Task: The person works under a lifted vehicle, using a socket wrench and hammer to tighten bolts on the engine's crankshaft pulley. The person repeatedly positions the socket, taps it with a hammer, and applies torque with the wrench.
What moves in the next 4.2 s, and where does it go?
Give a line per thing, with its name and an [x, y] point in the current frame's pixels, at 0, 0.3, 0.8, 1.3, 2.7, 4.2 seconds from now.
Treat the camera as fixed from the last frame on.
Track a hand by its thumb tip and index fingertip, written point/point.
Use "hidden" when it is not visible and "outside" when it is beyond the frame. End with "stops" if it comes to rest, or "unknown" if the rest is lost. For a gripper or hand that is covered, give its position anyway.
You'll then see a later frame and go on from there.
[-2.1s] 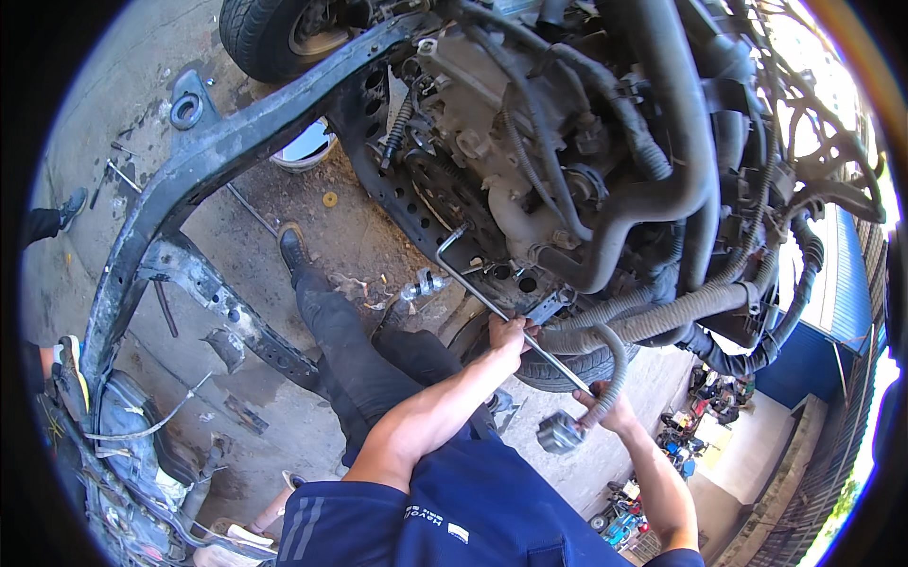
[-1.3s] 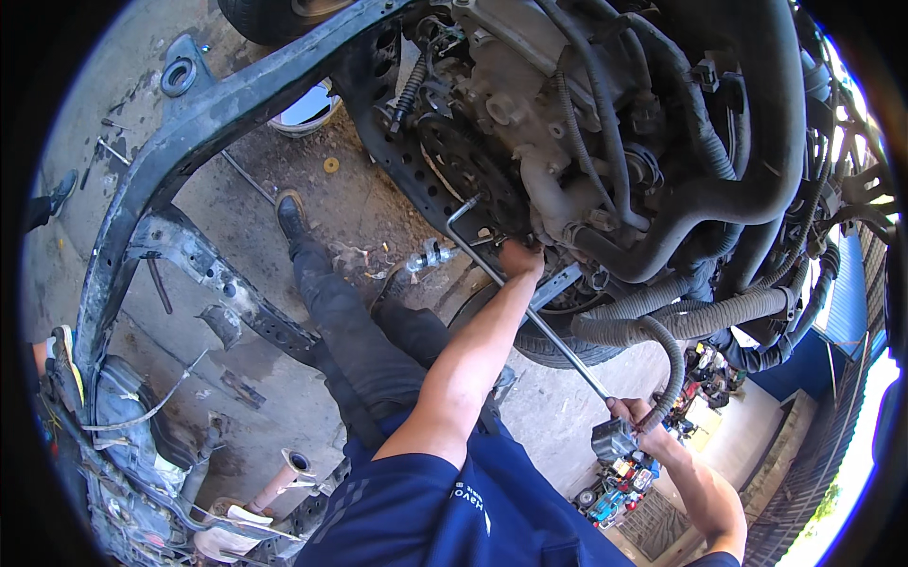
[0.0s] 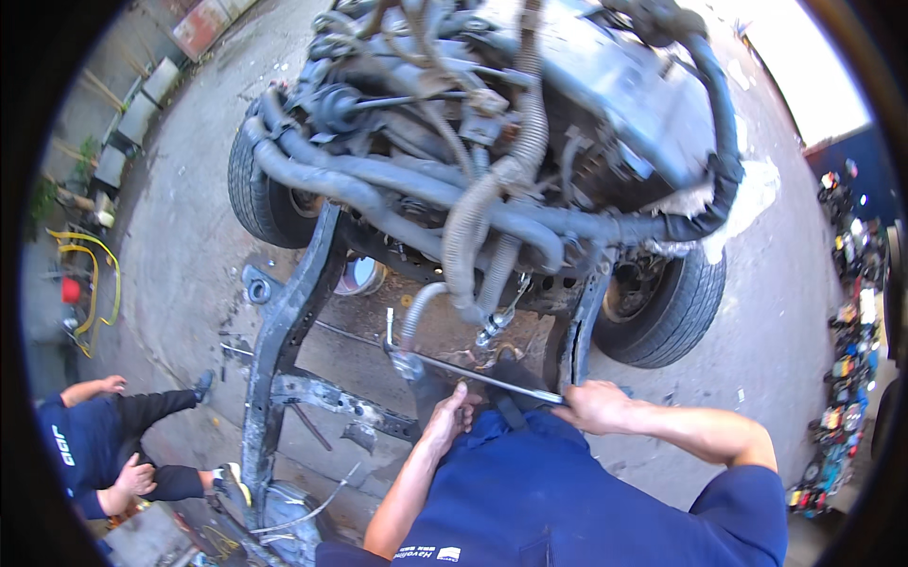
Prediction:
L-shaped socket wrench with black grip: [485, 380] [439, 429] [376, 473] [353, 497] [346, 466] [353, 466]
left hand: [461, 383]/[476, 400] [406, 400]/[416, 416] [358, 480]/[360, 494] [340, 492]/[342, 506] [331, 473]/[331, 488] [340, 476]/[339, 491]
right hand: [557, 416]/[574, 411] [477, 404]/[486, 424] [511, 277]/[497, 277] [520, 276]/[509, 275] stops

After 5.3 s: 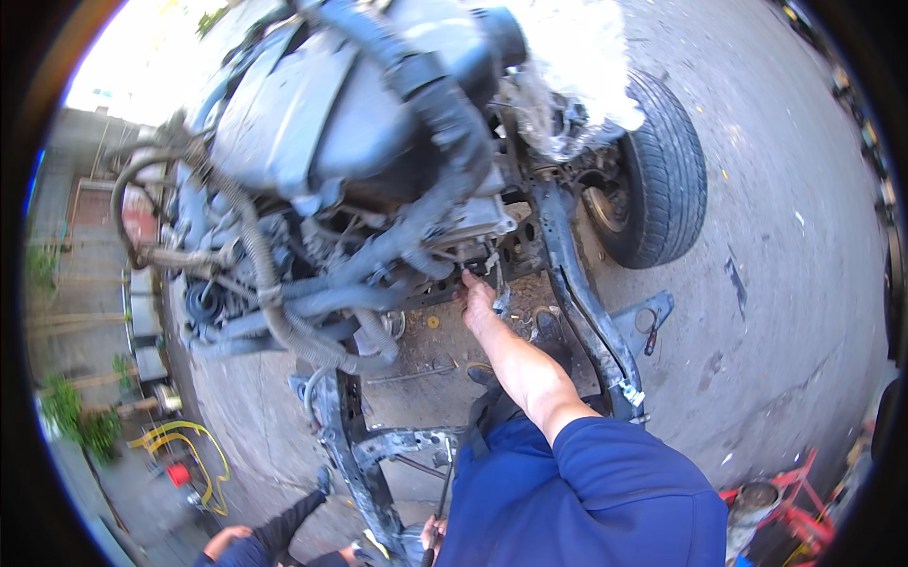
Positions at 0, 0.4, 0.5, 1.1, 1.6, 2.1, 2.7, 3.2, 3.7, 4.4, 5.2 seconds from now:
L-shaped socket wrench with black grip: [441, 499] [432, 489] [429, 487] [415, 471] [415, 478] [414, 473] [409, 463] [423, 427] [439, 402] [409, 388] [508, 402]
screwdriver with red and black handle: [651, 337] [651, 337] [651, 337] [651, 337] [651, 337] [651, 337] [651, 337] [656, 330] [644, 383] [636, 446] [620, 515]
chrome sockets: [633, 395] [633, 395] [633, 395] [633, 395] [633, 395] [633, 395] [633, 395] [633, 395] [633, 395] [629, 457] [618, 521]
flat olive-yellow strap: hidden [639, 476] [639, 476] [639, 476] [639, 476] [639, 476] [639, 476] [639, 476] [639, 476] [639, 476] [572, 549]
left hand: [428, 513]/[432, 525] [402, 499]/[404, 512] [397, 497]/[399, 510] [394, 503]/[396, 516] [395, 500]/[395, 514] [390, 499]/[389, 513] [387, 483]/[384, 496] [393, 447]/[386, 461] [409, 420]/[397, 432] [388, 394]/[374, 401] [463, 368]/[451, 378]
right hand: [466, 271]/[463, 275] [449, 269]/[452, 274] [455, 265]/[447, 273] [450, 266]/[441, 271] [448, 266]/[445, 269] [446, 263]/[437, 270] [560, 340]/[561, 337] [644, 333]/[647, 348] [630, 397]/[636, 387] [614, 460]/[627, 454] [608, 511]/[606, 515]

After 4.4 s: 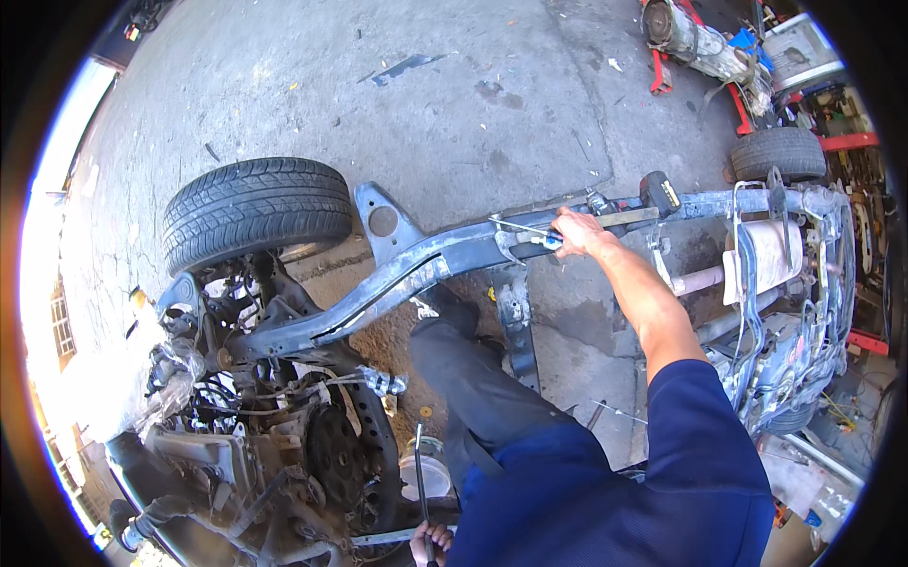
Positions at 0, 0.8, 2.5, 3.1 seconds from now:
L-shaped socket wrench with black grip: [423, 499] [431, 423] [566, 33] [566, 24]
screwdriver with red and black handle: [536, 231] [623, 283] [627, 26] [569, 11]
chrome sockets: [552, 241] [632, 283] [621, 24] [564, 16]
flat olive-yellow strap: [623, 218] [674, 322] [634, 165] [634, 165]
left hand: [424, 519]/[429, 533] [381, 469]/[390, 482] [561, 33]/[567, 37] [564, 28]/[559, 23]
right hand: [561, 255]/[557, 233] [617, 287]/[627, 283] [596, 21]/[586, 40] [608, 159]/[608, 180]

